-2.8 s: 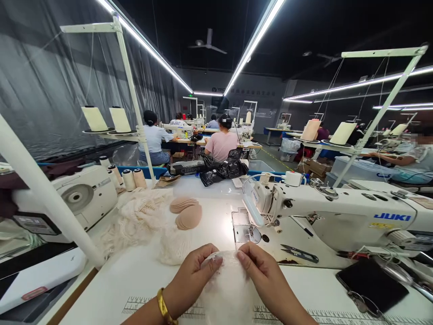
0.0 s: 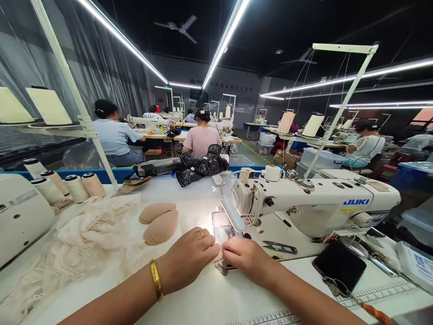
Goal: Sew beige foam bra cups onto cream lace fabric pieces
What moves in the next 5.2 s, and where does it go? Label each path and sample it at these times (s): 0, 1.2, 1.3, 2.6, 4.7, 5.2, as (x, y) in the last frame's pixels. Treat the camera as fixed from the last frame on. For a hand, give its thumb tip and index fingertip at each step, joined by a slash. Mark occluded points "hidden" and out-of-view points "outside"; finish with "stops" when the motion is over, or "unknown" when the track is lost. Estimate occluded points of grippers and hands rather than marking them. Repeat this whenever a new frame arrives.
cream lace fabric piece: (219, 260) (228, 259) (228, 258) (227, 242) (212, 281) (226, 285)
beige foam bra cup: (218, 253) (229, 253) (229, 252) (225, 235) (229, 299) (233, 260)
left hand: (205, 254)/(208, 262) (224, 252)/(230, 253) (225, 252)/(230, 254) (227, 239)/(228, 241) (226, 310)/(233, 300) (214, 273)/(221, 281)
right hand: (229, 253)/(229, 263) (245, 252)/(233, 254) (244, 252)/(233, 254) (245, 244)/(235, 246) unknown

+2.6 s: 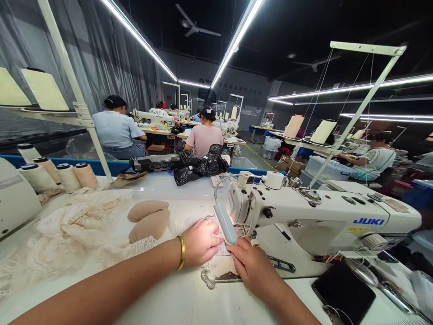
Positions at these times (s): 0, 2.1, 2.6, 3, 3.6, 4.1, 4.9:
cream lace fabric piece: (218, 250) (190, 305) (211, 300) (215, 295) (218, 295) (227, 281) (230, 268)
beige foam bra cup: (216, 242) outside (222, 272) (225, 268) (225, 267) (230, 259) (223, 244)
left hand: (219, 247)/(220, 248) outside (200, 284)/(206, 295) (209, 285)/(210, 293) (212, 281)/(211, 286) (210, 262)/(211, 269) unknown

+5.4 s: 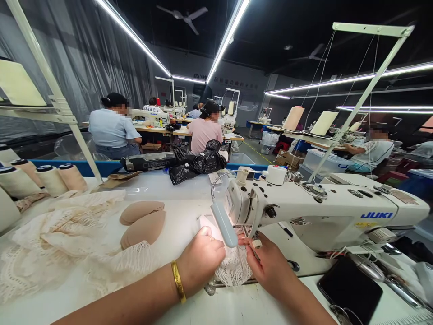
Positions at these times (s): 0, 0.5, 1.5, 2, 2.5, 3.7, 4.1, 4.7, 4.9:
cream lace fabric piece: (232, 265) (218, 271) (227, 260) (227, 257) (229, 258) (205, 221) stops
beige foam bra cup: (220, 242) (219, 257) (229, 257) (227, 253) (228, 253) (211, 224) stops
cream lace fabric piece: (130, 262) (130, 262) (130, 262) (130, 262) (130, 262) (130, 262) (134, 265) (184, 315) (186, 315)
right hand: (250, 247)/(238, 244) (235, 268)/(224, 259) (247, 255)/(226, 243) (248, 245)/(238, 245) (248, 244)/(238, 245) (246, 254)/(232, 253) (246, 252)/(241, 251) (181, 302)/(181, 308) (187, 292)/(189, 306)

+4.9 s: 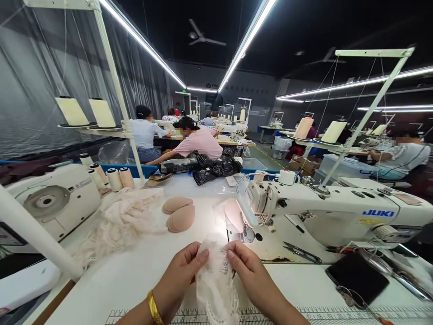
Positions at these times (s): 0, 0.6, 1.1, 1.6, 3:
cream lace fabric piece: (216, 282) (212, 274) (216, 276) (217, 289) (223, 230)
beige foam bra cup: hidden hidden (178, 204) (223, 262) (234, 236)
left hand: (214, 256)/(212, 256) (207, 247)/(202, 261) (189, 219)/(188, 223) (217, 249)/(213, 251) (230, 242)/(232, 249)
right hand: (226, 249)/(225, 261) (221, 260)/(223, 259) (234, 241)/(233, 250) (234, 251)/(230, 252) (254, 244)/(244, 243)

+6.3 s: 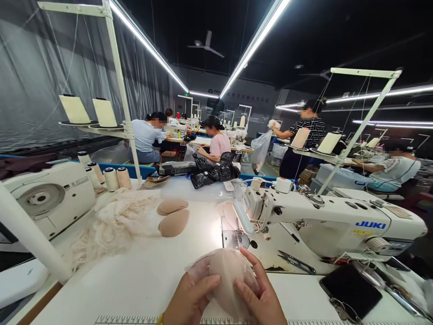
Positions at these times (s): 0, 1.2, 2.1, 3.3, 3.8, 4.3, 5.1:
cream lace fabric piece: (222, 280) (251, 287) (246, 281) (240, 273) (240, 261) (240, 257) (244, 253)
beige foam bra cup: (229, 280) (244, 276) (243, 260) (243, 252) (236, 236) (236, 233) (237, 251)
left hand: (220, 270)/(226, 257) (239, 296)/(237, 282) (230, 276)/(238, 277) unknown
right hand: (241, 273)/(238, 248) (244, 271)/(240, 270) (252, 247)/(243, 249) (258, 253)/(255, 261) (262, 240)/(252, 240) (260, 241)/(252, 240) (265, 256)/(257, 263)

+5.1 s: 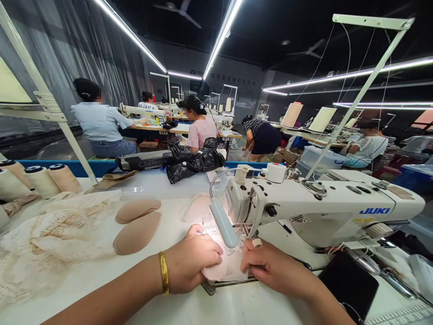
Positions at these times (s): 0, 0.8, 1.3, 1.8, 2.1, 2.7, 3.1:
cream lace fabric piece: (229, 265) (218, 248) (219, 246) (221, 251) (222, 252) (218, 250) (213, 233)
beige foam bra cup: (220, 263) (218, 250) (218, 249) (219, 252) (219, 252) (220, 247) (212, 226)
right hand: (255, 265)/(245, 277) (241, 249)/(237, 252) (245, 241)/(241, 243) (245, 243)/(240, 242) (245, 243)/(239, 243) (238, 265)/(232, 273) (239, 254)/(230, 259)

